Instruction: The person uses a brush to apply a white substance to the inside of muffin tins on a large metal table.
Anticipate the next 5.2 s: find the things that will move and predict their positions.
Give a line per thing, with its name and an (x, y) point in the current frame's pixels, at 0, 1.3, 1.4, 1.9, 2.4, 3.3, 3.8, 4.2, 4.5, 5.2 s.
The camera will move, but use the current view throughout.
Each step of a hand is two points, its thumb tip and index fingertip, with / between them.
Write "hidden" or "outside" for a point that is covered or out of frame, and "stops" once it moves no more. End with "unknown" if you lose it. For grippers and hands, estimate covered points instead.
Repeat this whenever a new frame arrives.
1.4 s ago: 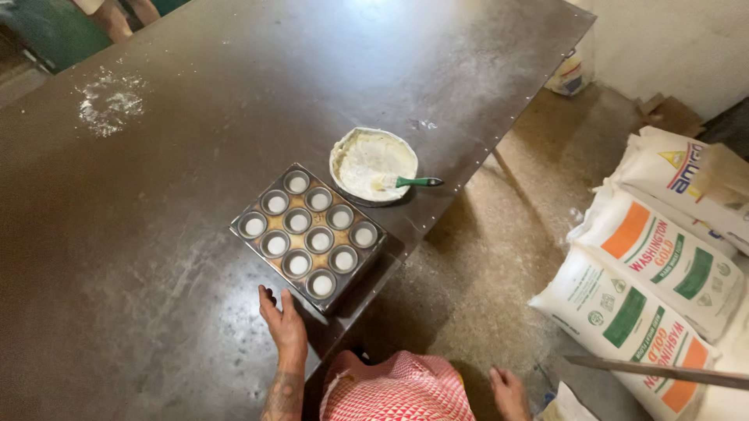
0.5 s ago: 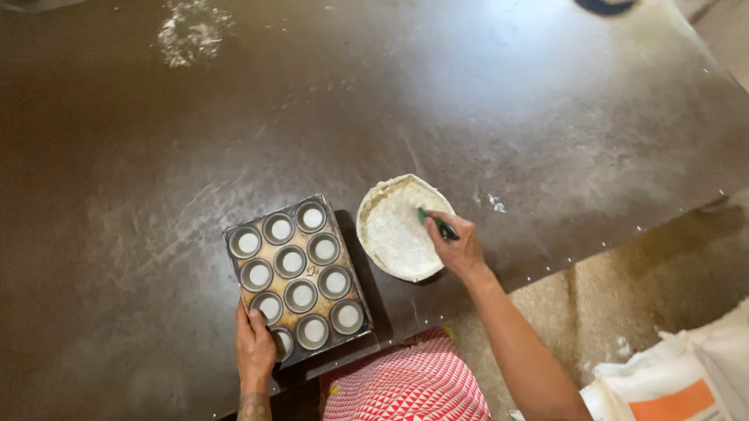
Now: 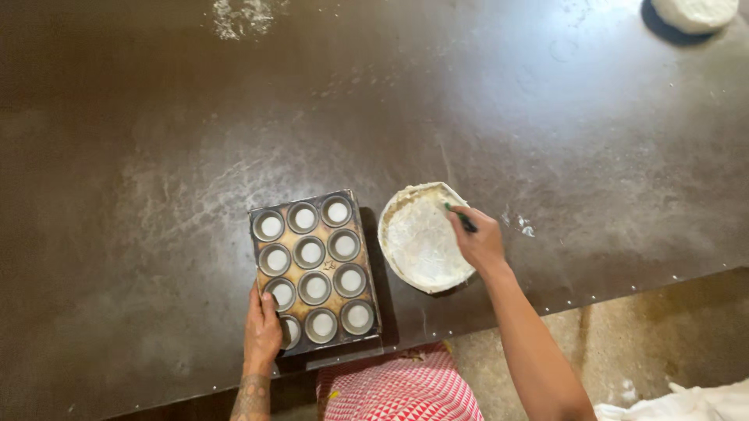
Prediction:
green-handled pastry brush: (456, 214) (374, 309) (386, 317) (471, 271) (479, 260) (289, 337) (381, 340) (443, 285) (459, 244) (359, 328)
left hand: (266, 293)/(261, 275) (302, 342)/(252, 287) (302, 341)/(252, 287) (301, 344)/(248, 289) (306, 347)/(251, 294) (303, 350)/(248, 292) (299, 348)/(246, 292) (301, 345)/(250, 289) (305, 349)/(251, 294) (303, 353)/(251, 305)
right hand: (447, 217)/(449, 208) (405, 288)/(389, 295) (429, 313)/(407, 304) (480, 260)/(482, 262) (475, 247)/(478, 250) (292, 333)/(306, 329) (430, 348)/(407, 331) (458, 280)/(459, 275) (459, 237)/(464, 236) (397, 332)/(389, 316)

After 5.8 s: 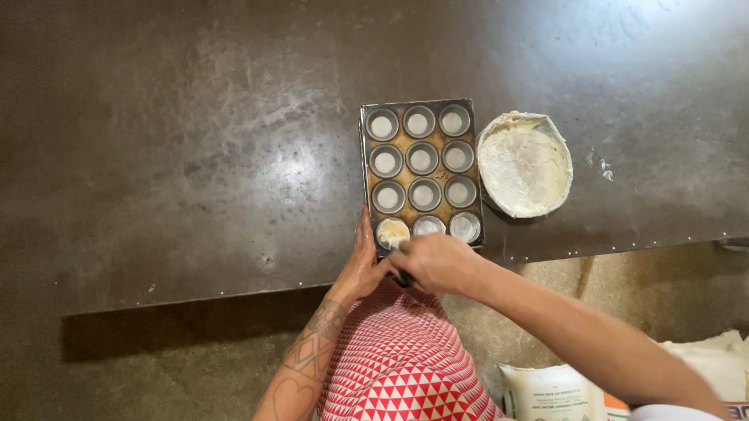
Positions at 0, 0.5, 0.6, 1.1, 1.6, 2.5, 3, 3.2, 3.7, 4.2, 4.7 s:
green-handled pastry brush: (399, 248) (460, 239) (516, 243) (571, 208) (556, 175) (460, 193) (540, 213) (558, 214) (520, 159) (533, 197) (429, 219)
twelve-cup metal muffin tin: (424, 177) (425, 175) (427, 176) (417, 186) (421, 178) (414, 187) stops
left hand: (399, 262)/(362, 209) (404, 255)/(365, 204) (406, 255)/(365, 205) (416, 265)/(363, 208) (392, 281)/(338, 264) (413, 267)/(355, 207) (409, 265)/(356, 206) (407, 267)/(352, 206) stops
right hand: (407, 273)/(400, 261) (506, 250)/(469, 239) (565, 261)/(531, 243) (574, 208)/(574, 203) (562, 167)/(559, 172) (450, 199)/(454, 196) (573, 225)/(545, 210) (567, 212)/(560, 210) (526, 155)/(518, 158) (553, 197)/(537, 192) (444, 248)/(436, 236)

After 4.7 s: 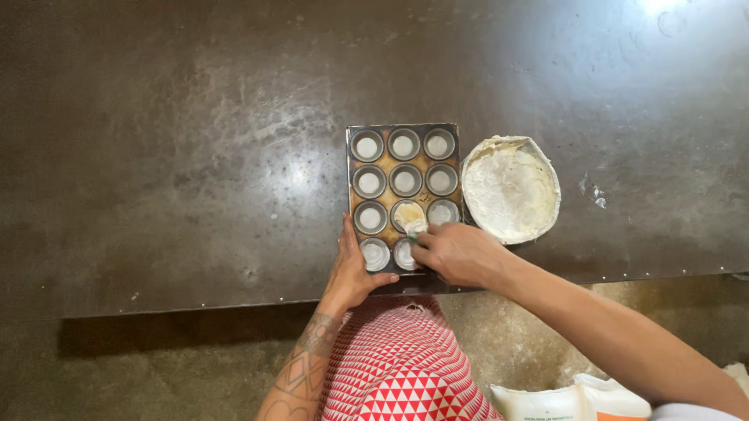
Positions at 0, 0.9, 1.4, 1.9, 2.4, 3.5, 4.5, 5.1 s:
green-handled pastry brush: (417, 235) (492, 246) (462, 202) (547, 212) (543, 189) (372, 206) (557, 237) (508, 202)
left hand: (397, 280)/(341, 214) (398, 281)/(344, 213) (393, 276)/(341, 210) (394, 279)/(340, 214) (395, 282)/(341, 216) (397, 278)/(345, 213) (397, 279)/(341, 219) (411, 287)/(348, 227)
right hand: (430, 265)/(423, 254) (504, 267)/(499, 244) (460, 188)/(461, 206) (543, 218)/(547, 209) (540, 192)/(545, 186) (360, 209)/(374, 209) (577, 233)/(566, 232) (509, 201)/(502, 202)

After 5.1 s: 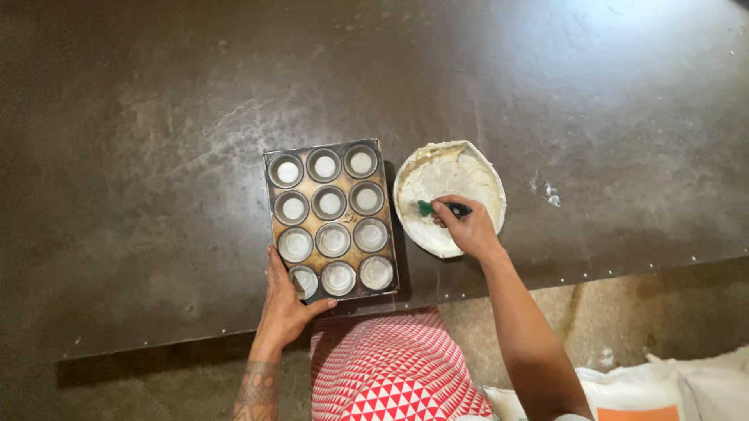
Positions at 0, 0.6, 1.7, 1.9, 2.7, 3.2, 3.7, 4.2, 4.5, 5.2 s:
green-handled pastry brush: (434, 208) (412, 228) (460, 218) (466, 218) (381, 230) (327, 190) (398, 209) (434, 221) (427, 201) (416, 215)
right hand: (433, 207)/(430, 207) (427, 243)/(420, 223) (491, 222)/(469, 210) (471, 213)/(470, 214) (395, 254)/(389, 233) (319, 191)/(322, 187) (432, 212)/(407, 206) (437, 217)/(435, 216) (433, 197)/(429, 196) (446, 218)/(437, 210)

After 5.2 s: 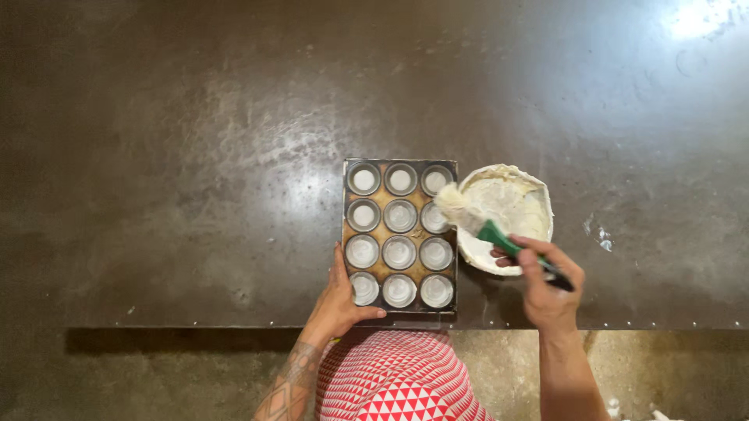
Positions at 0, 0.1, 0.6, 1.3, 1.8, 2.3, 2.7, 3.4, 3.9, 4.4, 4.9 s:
green-handled pastry brush: (500, 240) (454, 245) (363, 223) (532, 300) (540, 262) (579, 228) (501, 220) (461, 174) (556, 271) (551, 207) (490, 233)
left hand: (385, 316)/(333, 244) (385, 316)/(333, 243) (383, 314)/(334, 241) (377, 312)/(329, 241) (373, 309)/(327, 246) (398, 321)/(337, 261) (399, 321)/(338, 258) (390, 314)/(330, 250) (390, 311)/(332, 249) stops
right hand: (534, 247)/(520, 237) (474, 257)/(470, 239) (368, 243)/(363, 230) (553, 313)/(544, 302) (540, 271)/(547, 261) (591, 228)/(582, 227) (514, 238)/(509, 220) (486, 159)/(468, 164) (570, 272)/(561, 265) (543, 214)/(545, 209) (500, 255)/(498, 237)

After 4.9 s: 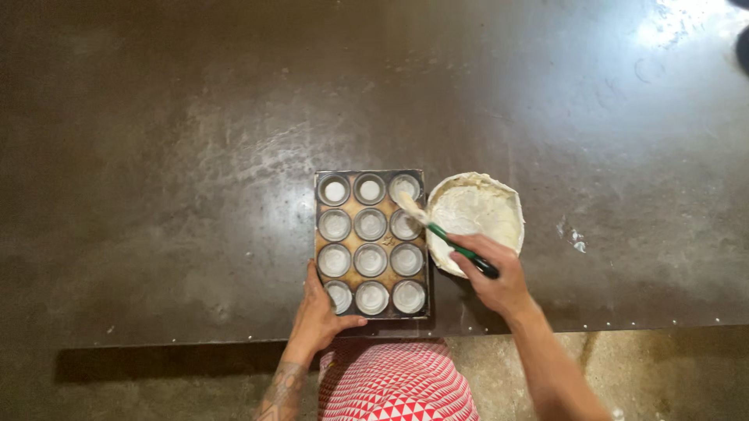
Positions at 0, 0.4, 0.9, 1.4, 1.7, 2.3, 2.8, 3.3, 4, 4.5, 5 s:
green-handled pastry brush: (444, 235) (369, 199) (417, 202) (519, 253) (517, 248) (350, 212) (348, 169) (428, 274) (450, 271) (527, 258) (489, 266)
twelve-cup metal muffin tin: (371, 242) (366, 241) (365, 240) (364, 241) (366, 242) (365, 243) (365, 241) (368, 244) (380, 238) (278, 223) (215, 241)
left hand: (364, 323)/(307, 261) (360, 321)/(302, 255) (356, 323)/(299, 256) (357, 323)/(300, 257) (359, 323)/(301, 258) (360, 325)/(300, 258) (361, 322)/(303, 256) (361, 323)/(306, 259) (324, 292)/(323, 273) (224, 300)/(225, 282) (161, 300)/(162, 286)
right hand: (453, 256)/(452, 239) (376, 214)/(371, 203) (448, 206)/(425, 200) (529, 245)/(524, 249) (532, 242)/(518, 247) (386, 234)/(349, 217) (341, 155)/(346, 174) (463, 272)/(435, 265) (481, 276)/(452, 264) (568, 277)/(535, 250) (523, 281)/(498, 259)

